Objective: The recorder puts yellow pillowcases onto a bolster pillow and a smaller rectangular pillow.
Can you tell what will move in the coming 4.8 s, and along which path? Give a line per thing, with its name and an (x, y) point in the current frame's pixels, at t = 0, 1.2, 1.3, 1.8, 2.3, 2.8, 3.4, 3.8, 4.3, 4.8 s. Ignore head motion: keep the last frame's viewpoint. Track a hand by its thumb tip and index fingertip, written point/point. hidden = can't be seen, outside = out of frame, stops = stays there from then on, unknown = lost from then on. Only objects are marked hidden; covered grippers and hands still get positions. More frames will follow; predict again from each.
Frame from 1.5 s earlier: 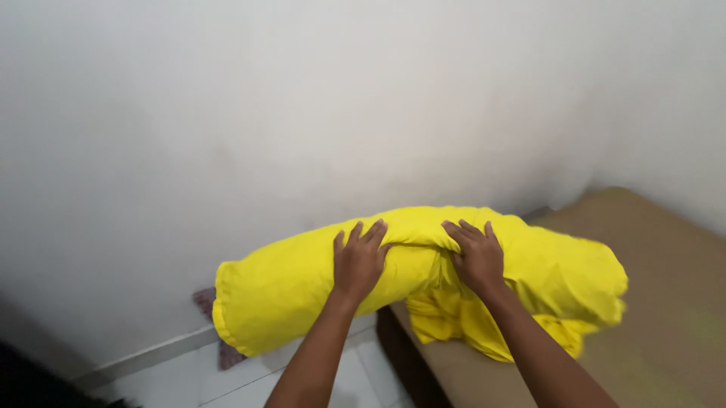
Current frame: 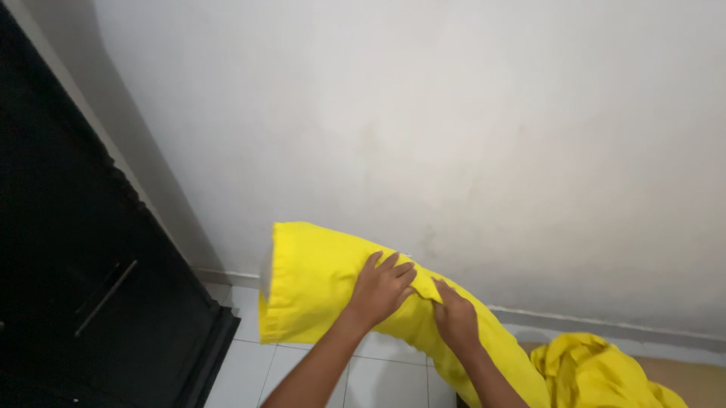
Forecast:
bolster pillow in yellow case: (408, 306) (352, 303) (352, 306) (364, 301) (348, 321) (355, 307) (326, 290) (346, 271) (362, 245) (359, 243)
left hand: (408, 288)/(412, 268) (395, 288)/(406, 282) (397, 286)/(407, 275) (376, 260)/(381, 255) (396, 287)/(400, 285) (354, 285)/(359, 274) (364, 283)/(371, 279) (367, 267)/(373, 261) (369, 258)/(374, 254) (367, 258)/(369, 262)
right hand: (436, 298)/(434, 276) (407, 299)/(406, 277) (412, 297)/(412, 272) (409, 304)/(419, 277) (405, 295)/(401, 276) (425, 305)/(415, 284) (386, 314)/(389, 265) (405, 293)/(398, 265) (408, 283)/(403, 259) (406, 285)/(404, 265)

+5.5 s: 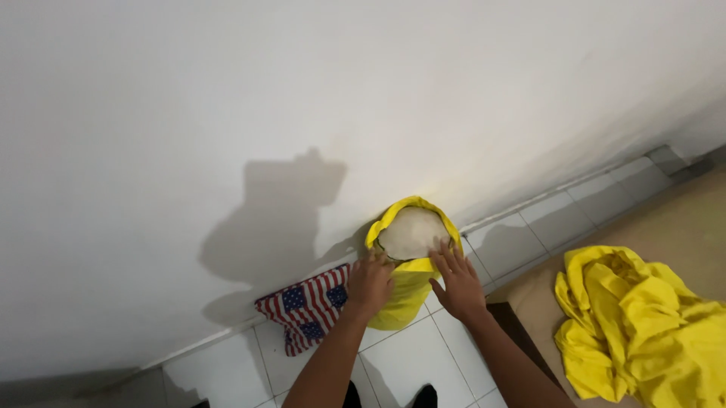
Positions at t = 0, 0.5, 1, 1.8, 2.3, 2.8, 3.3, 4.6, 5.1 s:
bolster pillow in yellow case: (406, 270) (405, 274) (268, 290) stops
large yellow bed sheet: (664, 334) (664, 334) (664, 334) (664, 334) (664, 334) (664, 334) (664, 334) (648, 372) outside
left hand: (391, 280)/(391, 268) (398, 285)/(397, 260) (454, 293)/(460, 260) (560, 353)/(585, 324) (584, 357)/(604, 329) (569, 329)/(584, 306) (550, 336)/(572, 311) outside outside
right hand: (431, 280)/(432, 248) (438, 294)/(442, 260) (526, 339)/(554, 305) outside outside outside (603, 394)/(641, 386) outside outside

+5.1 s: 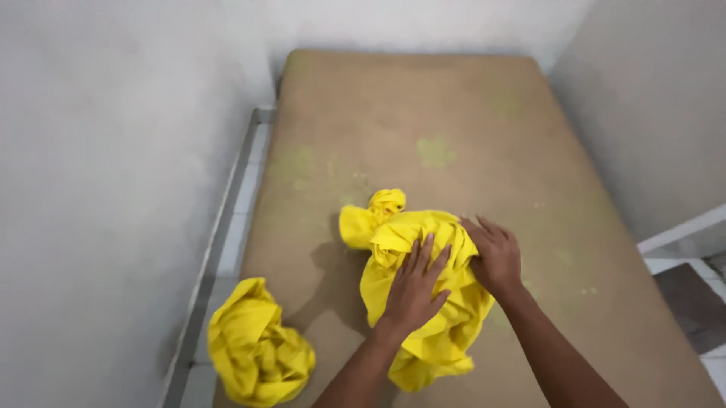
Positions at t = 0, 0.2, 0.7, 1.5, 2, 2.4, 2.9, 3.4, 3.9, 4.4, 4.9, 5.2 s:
large yellow bed sheet: (425, 278) (448, 266) (473, 285) stops
small yellow pillowcase: (256, 346) (256, 346) (256, 346) (256, 346) (256, 346) (256, 346) (256, 346) (256, 346) (263, 371) (250, 374) stops
left hand: (448, 294)/(450, 246) (470, 269)/(476, 226) (414, 286)/(415, 251) (377, 293)/(375, 260) (354, 299)/(352, 297) (298, 363)/(289, 364) outside outside outside/(270, 395) outside/(259, 399) outside/(253, 393) outside/(254, 393)
right hand: (479, 256)/(463, 223) (501, 237)/(489, 200) (472, 275)/(472, 239) (457, 279)/(457, 248) (447, 278)/(443, 248) (397, 300)/(385, 270) (341, 359)/(324, 328) outside/(296, 362) outside/(299, 365) outside/(285, 369) (285, 401)/(277, 365) (285, 401)/(278, 366)

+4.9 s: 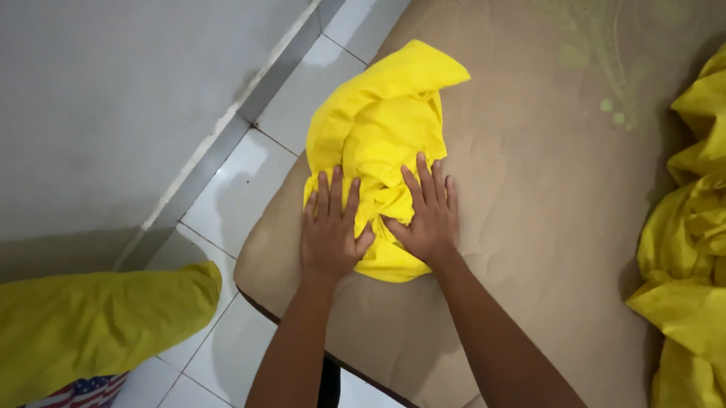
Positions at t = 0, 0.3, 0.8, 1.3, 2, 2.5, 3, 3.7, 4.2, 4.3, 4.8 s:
small yellow pillowcase: (380, 164) (376, 167) (372, 180) (360, 179) (364, 192) (363, 165) (360, 167) outside hidden hidden hidden
left hand: (371, 225)/(354, 179) (371, 228)/(354, 180) (368, 244)/(350, 197) (369, 251)/(348, 204) (373, 264)/(352, 220) (364, 235)/(351, 191) (353, 218)/(353, 188) outside unknown
right hand: (385, 218)/(406, 167) (384, 218)/(405, 168) (382, 234)/(401, 182) (382, 243)/(399, 191) (388, 253)/(399, 205) (398, 223)/(394, 181) (403, 207)/(394, 179) (383, 397)/(341, 367) unknown

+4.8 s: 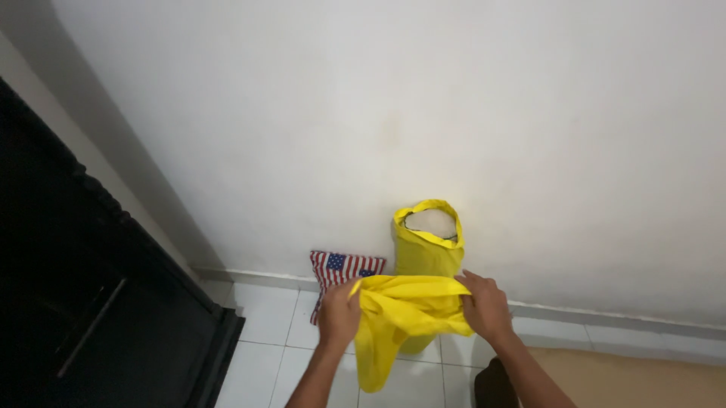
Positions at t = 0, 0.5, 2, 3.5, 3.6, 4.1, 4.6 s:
small yellow pillowcase: (403, 312) (392, 317) (393, 328) (384, 328) (389, 322) (390, 320) (377, 325)
left hand: (357, 295)/(358, 281) (349, 290)/(351, 276) (384, 300)/(385, 292) (353, 328)/(351, 326) (342, 322)/(343, 317) (356, 290)/(361, 281) (379, 279)/(374, 273)
right hand: (466, 299)/(457, 279) (458, 307)/(454, 280) (433, 305)/(438, 266) (424, 275)/(425, 270) (441, 271)/(442, 266) (464, 280)/(467, 273) (386, 296)/(388, 275)

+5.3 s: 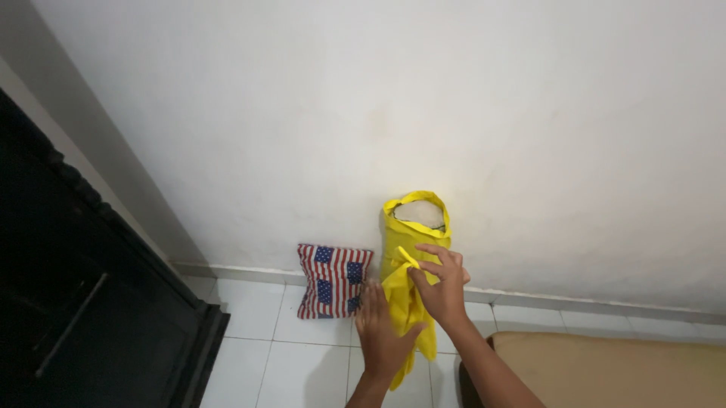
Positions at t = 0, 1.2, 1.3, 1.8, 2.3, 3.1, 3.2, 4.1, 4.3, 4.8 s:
small yellow pillowcase: (408, 312) (398, 307) (399, 299) (408, 253) (409, 208) (407, 230) (408, 227) (401, 245) (401, 245) hidden
left hand: (423, 325)/(377, 285) (405, 319)/(382, 275) (407, 332)/(368, 279) (372, 275)/(370, 252) (389, 210)/(397, 188) (401, 264)/(400, 233) (407, 260)/(404, 227) (489, 311)/(504, 278) (518, 356)/(541, 324) outside
right hand: (410, 273)/(413, 267) (416, 296)/(403, 271) (417, 285)/(403, 261) (451, 235)/(451, 216) (487, 221)/(492, 198) (420, 263)/(428, 231) (431, 257)/(442, 229) (543, 393)/(588, 374) outside outside

